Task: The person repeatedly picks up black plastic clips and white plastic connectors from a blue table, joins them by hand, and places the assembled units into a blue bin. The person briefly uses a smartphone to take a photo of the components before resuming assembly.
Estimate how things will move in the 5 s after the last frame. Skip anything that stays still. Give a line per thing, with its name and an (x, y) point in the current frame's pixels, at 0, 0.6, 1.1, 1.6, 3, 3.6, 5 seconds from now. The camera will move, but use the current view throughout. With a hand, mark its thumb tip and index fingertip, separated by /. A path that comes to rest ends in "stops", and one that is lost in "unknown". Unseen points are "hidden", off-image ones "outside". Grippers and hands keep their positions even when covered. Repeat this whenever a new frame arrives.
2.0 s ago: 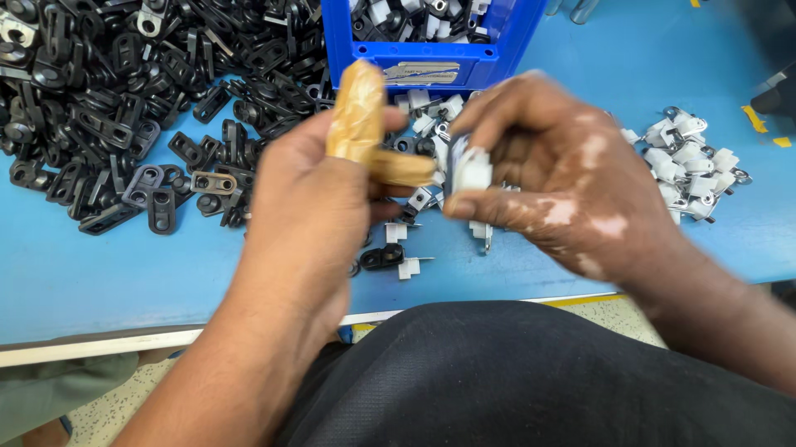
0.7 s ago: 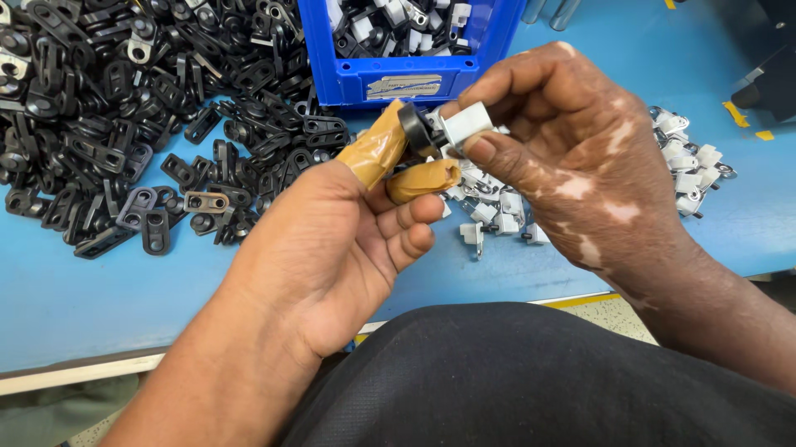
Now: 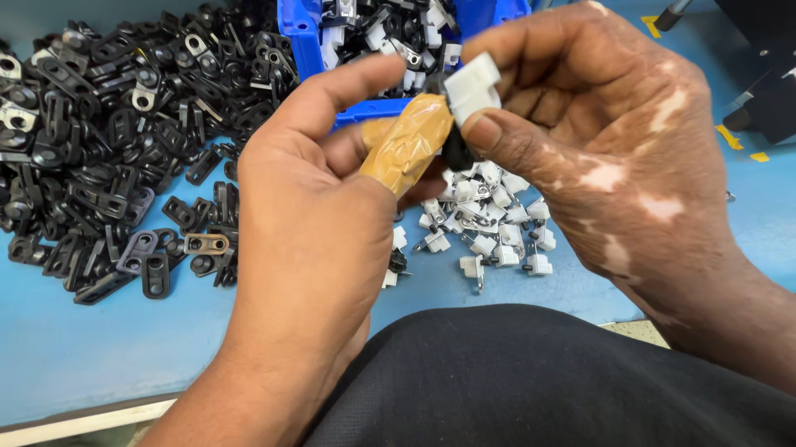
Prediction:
black plastic clip: (453, 134) (488, 168) hidden hidden (571, 121) (412, 211) hidden
white plastic connector: (473, 88) (534, 102) (582, 70) hidden (533, 149) (430, 214) hidden
black plastic clip: hidden hidden hidden hidden hidden (346, 321) (310, 336)
white plastic connector: (389, 278) (389, 278) (389, 278) (389, 278) (389, 278) (389, 278) (390, 302)
left hand: (424, 133)/(415, 79) (427, 131)/(434, 105) (469, 79)/(480, 51) (499, 28)/outside (484, 107)/(460, 54) (375, 197)/(395, 189) (295, 338)/(287, 308)
right hand: (471, 130)/(478, 67) (502, 153)/(527, 118) (542, 118)/(551, 93) (585, 3)/(582, 1) (485, 215)/(559, 114) (424, 266)/(431, 216) (410, 291)/(406, 275)

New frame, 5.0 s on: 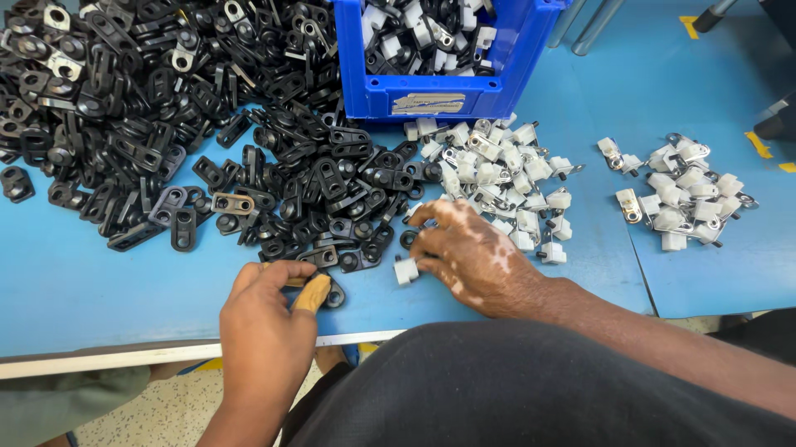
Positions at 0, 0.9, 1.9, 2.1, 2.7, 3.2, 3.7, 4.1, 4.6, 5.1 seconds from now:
black plastic clip: (328, 293) (422, 209) (440, 158) (420, 120) (481, 38) (470, 134) (466, 97) (380, 121) (261, 1) (367, 55)
white plastic connector: (405, 269) (471, 165) (461, 122) (456, 105) (504, 35) (497, 86) (492, 88) (434, 77) (358, 15) (394, 54)
left hand: (313, 296)/(307, 267) (387, 181)/(419, 183) (387, 141)/(420, 152) (382, 112)/(424, 134) (485, 101)/(472, 30) (448, 119)/(436, 76) (438, 127)/(427, 90) (387, 107)/(372, 60) (308, 34)/outside (393, 45)/outside
right hand: (423, 264)/(420, 249) (459, 192)/(455, 154) (471, 153)/(468, 113) (463, 135)/(456, 93) (498, 71)/(500, 32) (468, 137)/(507, 59) (473, 126)/(525, 51) (410, 100)/(467, 54) (338, 47)/(366, 19) (389, 92)/(427, 30)

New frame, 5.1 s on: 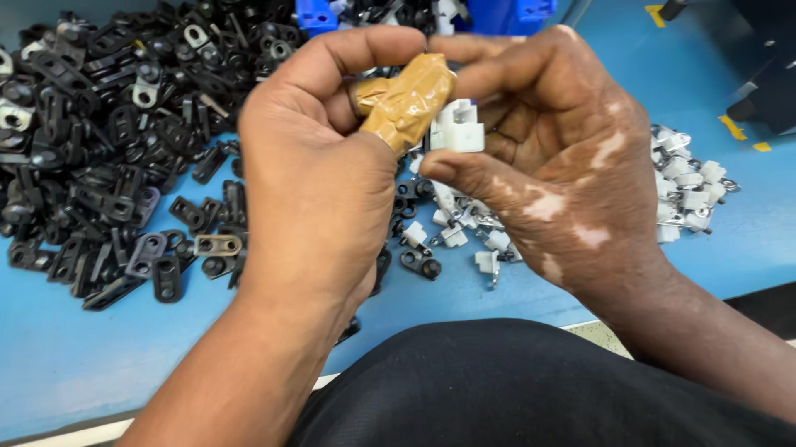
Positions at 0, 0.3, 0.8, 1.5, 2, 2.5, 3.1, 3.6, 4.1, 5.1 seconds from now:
black plastic clip: (429, 134) (574, 98) (548, 217) hidden hidden hidden hidden hidden hidden hidden
white plastic connector: (458, 128) (567, 153) (562, 226) hidden hidden hidden hidden hidden hidden hidden
black plastic clip: hidden hidden hidden (393, 230) (486, 162) (620, 164) (599, 165) (638, 100) (599, 115) (597, 147)
white plastic connector: (414, 233) (414, 233) (414, 233) (415, 240) (492, 144) (556, 88) (578, 98) (590, 87) (594, 73) (550, 151)
left hand: (424, 94)/(413, 32) (524, 142)/(543, 63) (498, 143)/(501, 145) (377, 232)/(380, 197) (452, 167)/(484, 181) (600, 136)/(609, 95) (564, 142)/(564, 100) (591, 132)/(566, 98) (579, 86)/(551, 44) (565, 154)/(573, 58)
right hand: (436, 156)/(473, 83) (519, 198)/(596, 112) (565, 259)/(559, 215) (434, 263)/(438, 236) (544, 176)/(534, 141) (642, 113)/(624, 77) (648, 161)/(685, 80) (659, 135)/(688, 74) (659, 110)/(654, 85) (639, 207)/(649, 140)

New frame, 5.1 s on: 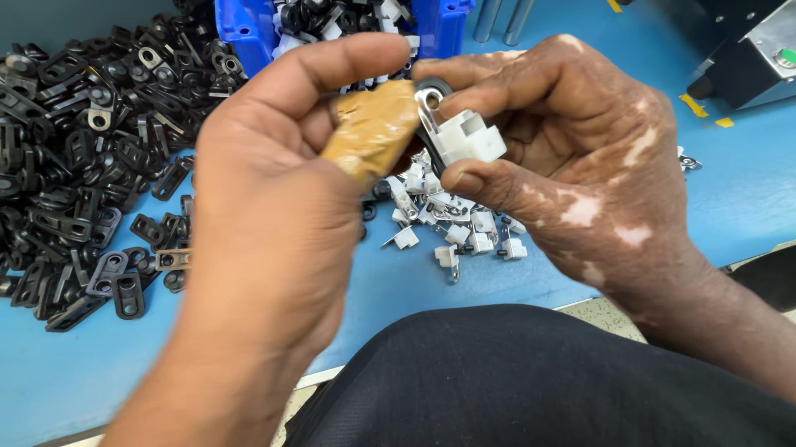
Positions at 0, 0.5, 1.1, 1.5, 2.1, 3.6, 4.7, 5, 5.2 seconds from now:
black plastic clip: (430, 124) (481, 95) (413, 143) hidden hidden hidden hidden hidden hidden
white plastic connector: (469, 138) (473, 158) (431, 157) (415, 189) hidden hidden hidden hidden hidden
black plastic clip: hidden hidden hidden hidden (262, 150) (440, 112) (413, 95) (415, 78) (430, 82)
white plastic connector: (405, 238) (405, 238) (405, 238) (405, 238) (385, 223) (378, 24) (407, 31) hidden hidden
left hand: (403, 134)/(400, 39) (429, 146)/(421, 40) (355, 132)/(396, 113) (316, 190)/(303, 170) (269, 177)/(255, 150) (394, 107)/(389, 63) (380, 123)/(377, 90) (378, 111)/(372, 61) (402, 105)/(385, 58)
right hand: (466, 180)/(481, 114) (440, 193)/(506, 77) (416, 202)/(448, 130) (443, 171)/(443, 144) (403, 226)/(389, 219) (423, 69)/(413, 31) (428, 115)/(472, 44) (434, 92)/(484, 32) (432, 81)/(487, 25)

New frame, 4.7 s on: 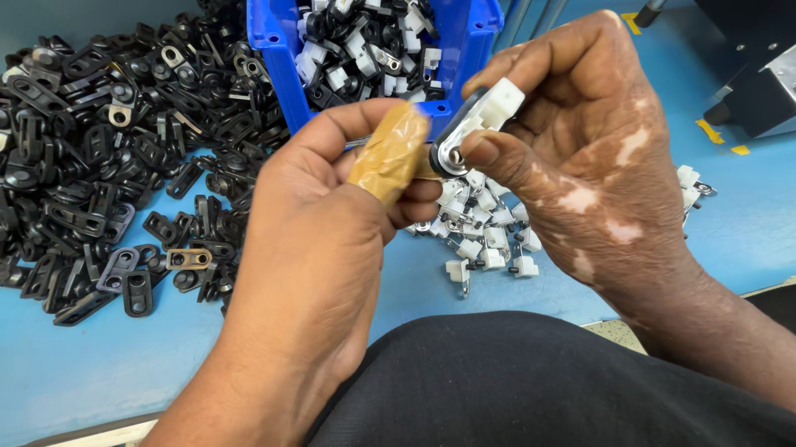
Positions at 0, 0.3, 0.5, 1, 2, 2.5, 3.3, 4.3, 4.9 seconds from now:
black plastic clip: (453, 129) (460, 116) (476, 122) (503, 89) (472, 167) hidden hidden hidden hidden
white plastic connector: (494, 106) (515, 86) (526, 103) (594, 90) (493, 195) hidden hidden hidden hidden
black plastic clip: hidden hidden hidden hidden hidden hidden (414, 235) (441, 172) (462, 208)
white plastic connector: (456, 271) (456, 271) (456, 271) (456, 271) (456, 271) (456, 271) (481, 205) (467, 145) (498, 148)
left hand: (417, 153)/(414, 119) (419, 145)/(415, 94) (444, 141)/(427, 92) (462, 112)/(450, 36) (435, 178)/(431, 127) (345, 276)/(336, 247) (380, 239)/(393, 197) (456, 193)/(445, 152) (440, 171)/(421, 100)
right hand: (471, 154)/(517, 86) (483, 136)/(533, 78) (486, 128)/(539, 73) (514, 103)/(522, 77) (465, 257)/(517, 161) (451, 118)/(480, 53) (494, 191)/(477, 181) (477, 179)/(471, 147) (494, 198)/(534, 120)

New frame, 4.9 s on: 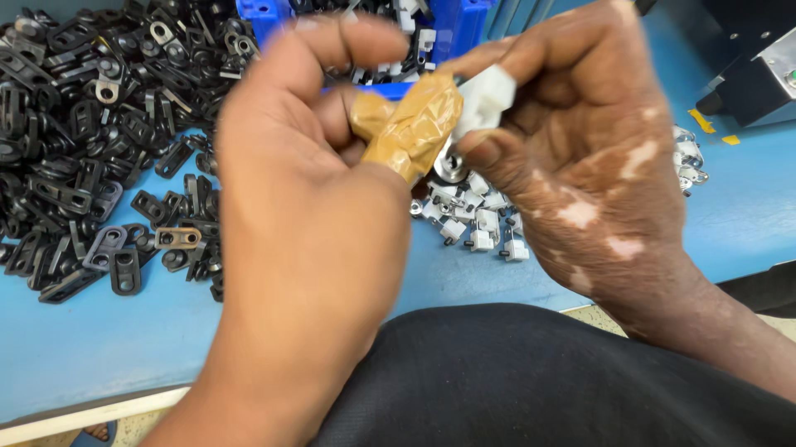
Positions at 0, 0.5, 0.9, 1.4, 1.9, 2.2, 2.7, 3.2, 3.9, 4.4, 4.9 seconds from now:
black plastic clip: (445, 159) (449, 91) (468, 42) (444, 35) (427, 77) (458, 85) (431, 144) (413, 152) hidden hidden hidden
white plastic connector: (483, 102) (487, 60) (487, 27) (516, 32) (437, 121) (456, 145) (442, 176) (427, 182) hidden hidden hidden
black plastic clip: hidden hidden hidden hidden hidden hidden hidden hidden (291, 305) (390, 192) (461, 155)
white plastic connector: hidden hidden hidden hidden hidden hidden hidden hidden hidden (423, 141) (469, 104)
left hand: (423, 121)/(405, 50) (425, 105)/(431, 24) (411, 99)/(397, 27) (410, 65)/(383, 6) (396, 91)/(378, 6) (414, 98)/(418, 56) (396, 162)/(405, 122) (360, 199)/(376, 103) (277, 341)/(286, 296) (351, 190)/(378, 175) (413, 155)/(430, 124)
right hand: (475, 143)/(517, 67) (478, 119)/(532, 43) (460, 67)/(498, 10) (469, 65)/(487, 35) (429, 143)/(473, 65) (417, 196)/(490, 96) (422, 215)/(477, 144) (401, 222)/(458, 147) (429, 199)/(434, 158) (438, 164)/(438, 132) (471, 125)/(462, 84)

